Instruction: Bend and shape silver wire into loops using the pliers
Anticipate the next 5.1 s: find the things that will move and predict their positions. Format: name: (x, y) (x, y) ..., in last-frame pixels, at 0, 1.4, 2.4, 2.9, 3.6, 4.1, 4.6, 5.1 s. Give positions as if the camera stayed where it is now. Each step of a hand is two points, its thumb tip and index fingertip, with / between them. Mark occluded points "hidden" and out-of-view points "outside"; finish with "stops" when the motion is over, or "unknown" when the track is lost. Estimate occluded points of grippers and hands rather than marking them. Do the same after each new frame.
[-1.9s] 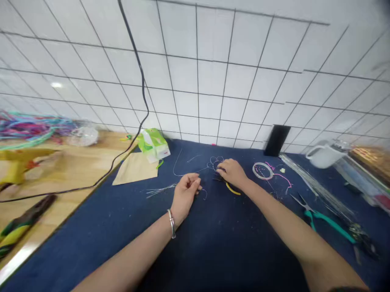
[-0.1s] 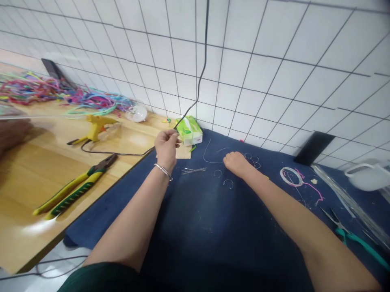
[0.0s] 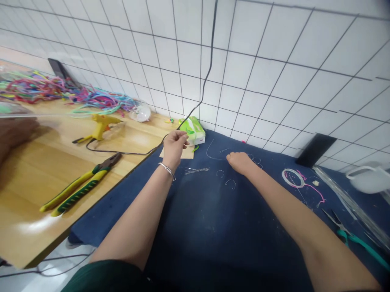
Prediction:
long curved silver wire: (207, 153) (250, 200) (253, 193) (238, 170) (220, 144) stops
thin silver wire piece: hidden hidden hidden hidden hidden (266, 204) (248, 172) (244, 170)
left hand: (187, 136)/(186, 134) (254, 195)/(256, 200) (238, 183)/(233, 189) unknown
right hand: (234, 160)/(231, 161) (273, 221)/(268, 216) (288, 210)/(279, 205) (305, 202)/(307, 198) (304, 205)/(300, 205) (285, 212)/(277, 207) (277, 179)/(274, 181) (276, 180)/(272, 182)

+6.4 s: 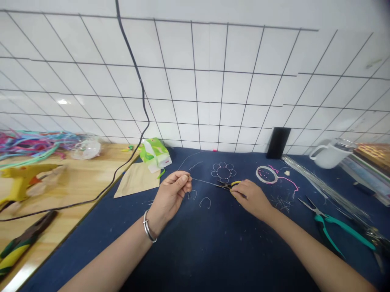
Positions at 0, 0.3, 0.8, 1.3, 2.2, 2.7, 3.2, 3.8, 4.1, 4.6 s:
thin silver wire piece: (210, 183) (205, 190) (204, 199) (204, 208) (214, 191) (219, 212) (217, 226) (219, 231) (218, 233) (221, 208)
left hand: (188, 177)/(189, 176) (181, 173)/(184, 174) (183, 176)/(186, 174) (193, 185)/(196, 182) (181, 177)/(185, 178) (195, 186)/(200, 189) (212, 202)/(213, 205) (216, 213)/(215, 214) (216, 215)/(215, 218) (220, 192)/(220, 194)
right hand: (236, 192)/(232, 193) (230, 204)/(222, 199) (229, 217)/(219, 212) (226, 241)/(212, 241) (247, 186)/(238, 181) (242, 188)/(236, 189) (226, 204)/(224, 206) (221, 217)/(219, 221) (220, 219)/(219, 223) (226, 193)/(224, 193)

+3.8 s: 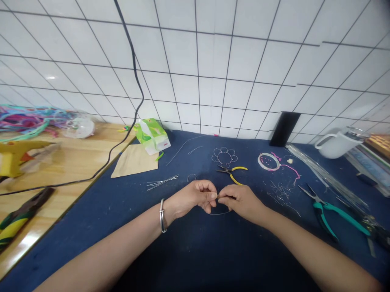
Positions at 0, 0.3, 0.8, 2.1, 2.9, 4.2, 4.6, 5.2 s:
thin silver wire piece: (219, 213) (219, 216) (222, 192) (224, 161) (225, 157) (237, 143) (233, 129) (200, 128)
left hand: (217, 196)/(216, 197) (217, 198)/(215, 201) (222, 176)/(222, 178) (219, 159)/(221, 155) (224, 146)/(222, 144) (227, 123)/(227, 131) (198, 91)/(201, 103) (134, 71)/(144, 86)
right hand: (221, 200)/(219, 204) (221, 202)/(220, 206) (227, 177)/(225, 177) (230, 153)/(228, 152) (231, 145)/(227, 143) (264, 140)/(257, 146) (272, 143)/(265, 145) unknown

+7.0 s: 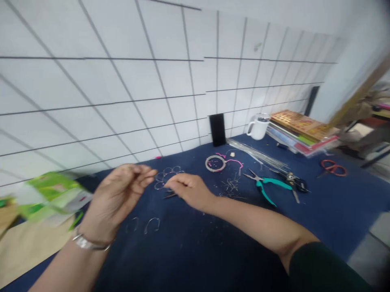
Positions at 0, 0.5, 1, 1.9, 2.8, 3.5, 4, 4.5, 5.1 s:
silver wire flower: (168, 178) (168, 178) (174, 175) (164, 168) (163, 171) (165, 171) (164, 172) (161, 172) (160, 173)
thin silver wire piece: (161, 186) (178, 169) (179, 173) (166, 178) (159, 174) (162, 188) (160, 199) (165, 189) (168, 186)
left hand: (138, 170)/(140, 169) (158, 180)/(152, 183) (167, 179)/(162, 179) (158, 176)/(157, 176) (158, 177)/(158, 178) (151, 174)/(155, 175) (150, 175)/(153, 176) (147, 175)/(151, 176) (145, 174)/(149, 175)
right hand: (171, 183)/(166, 188) (186, 173)/(184, 175) (184, 173)/(183, 176) (174, 177)/(172, 179) (176, 165)/(175, 166) (167, 190)/(166, 192) (165, 200)/(163, 199) (167, 191)/(167, 191) (172, 184)/(173, 186)

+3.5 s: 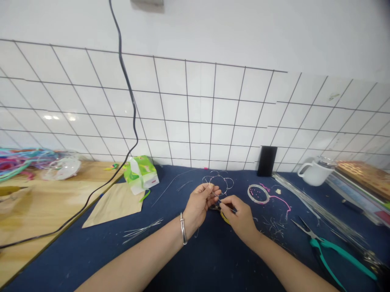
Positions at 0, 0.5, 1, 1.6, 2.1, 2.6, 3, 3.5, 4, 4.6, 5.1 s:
silver wire flower: (218, 186) (217, 186) (214, 185) (215, 186) (214, 186) (217, 189) (218, 191) (220, 196) (220, 202) (218, 211) (216, 198)
thin silver wire piece: (220, 201) (215, 210) (220, 203) (222, 202) (224, 194) (225, 197) (228, 194) (227, 191) (224, 195) (223, 202) (224, 201)
left hand: (213, 185)/(213, 186) (211, 185)/(211, 187) (210, 184)/(210, 186) (210, 183)/(210, 185) (208, 182)/(208, 184) (212, 185)/(212, 186) (214, 186)/(213, 187) (216, 188)/(216, 191) (219, 194)/(219, 197) (220, 204)/(220, 205) (213, 187)/(215, 192)
right hand: (224, 205)/(222, 206) (219, 213)/(216, 212) (222, 205)/(221, 205) (226, 201)/(226, 203) (234, 193)/(230, 191) (234, 192)/(231, 188) (237, 190)/(233, 186) (235, 191)/(228, 188) (231, 201)/(224, 194) (229, 209)/(225, 214) (229, 204)/(223, 200)

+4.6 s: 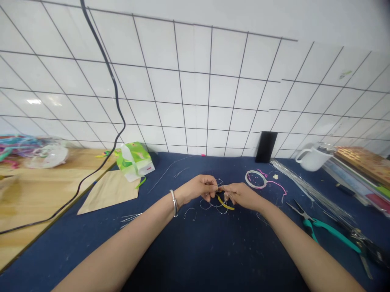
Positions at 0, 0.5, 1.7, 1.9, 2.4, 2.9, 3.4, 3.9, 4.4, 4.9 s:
silver wire flower: (216, 196) (214, 184) (220, 181) (220, 181) (218, 180) (219, 182) (219, 188) (221, 193) (220, 195) (220, 197)
thin silver wire piece: (221, 188) (222, 186) (231, 185) (231, 184) (231, 179) (230, 177) (227, 182) (226, 184) (224, 186) (223, 187)
left hand: (217, 189)/(218, 191) (211, 173)/(213, 178) (214, 178)/(216, 178) (214, 178)/(215, 179) (212, 175)/(213, 177) (212, 175)/(213, 177) (217, 179)/(217, 181) (219, 183)/(220, 186) (220, 186)/(222, 189) (221, 188)/(223, 192)
right hand: (227, 194)/(223, 199) (227, 189)/(221, 185) (236, 183)/(235, 172) (236, 184)/(235, 173) (235, 182)/(232, 173) (235, 180)/(231, 177) (232, 181)/(230, 183) (230, 183)/(229, 185) (228, 183)/(227, 186) (227, 186)/(225, 187)

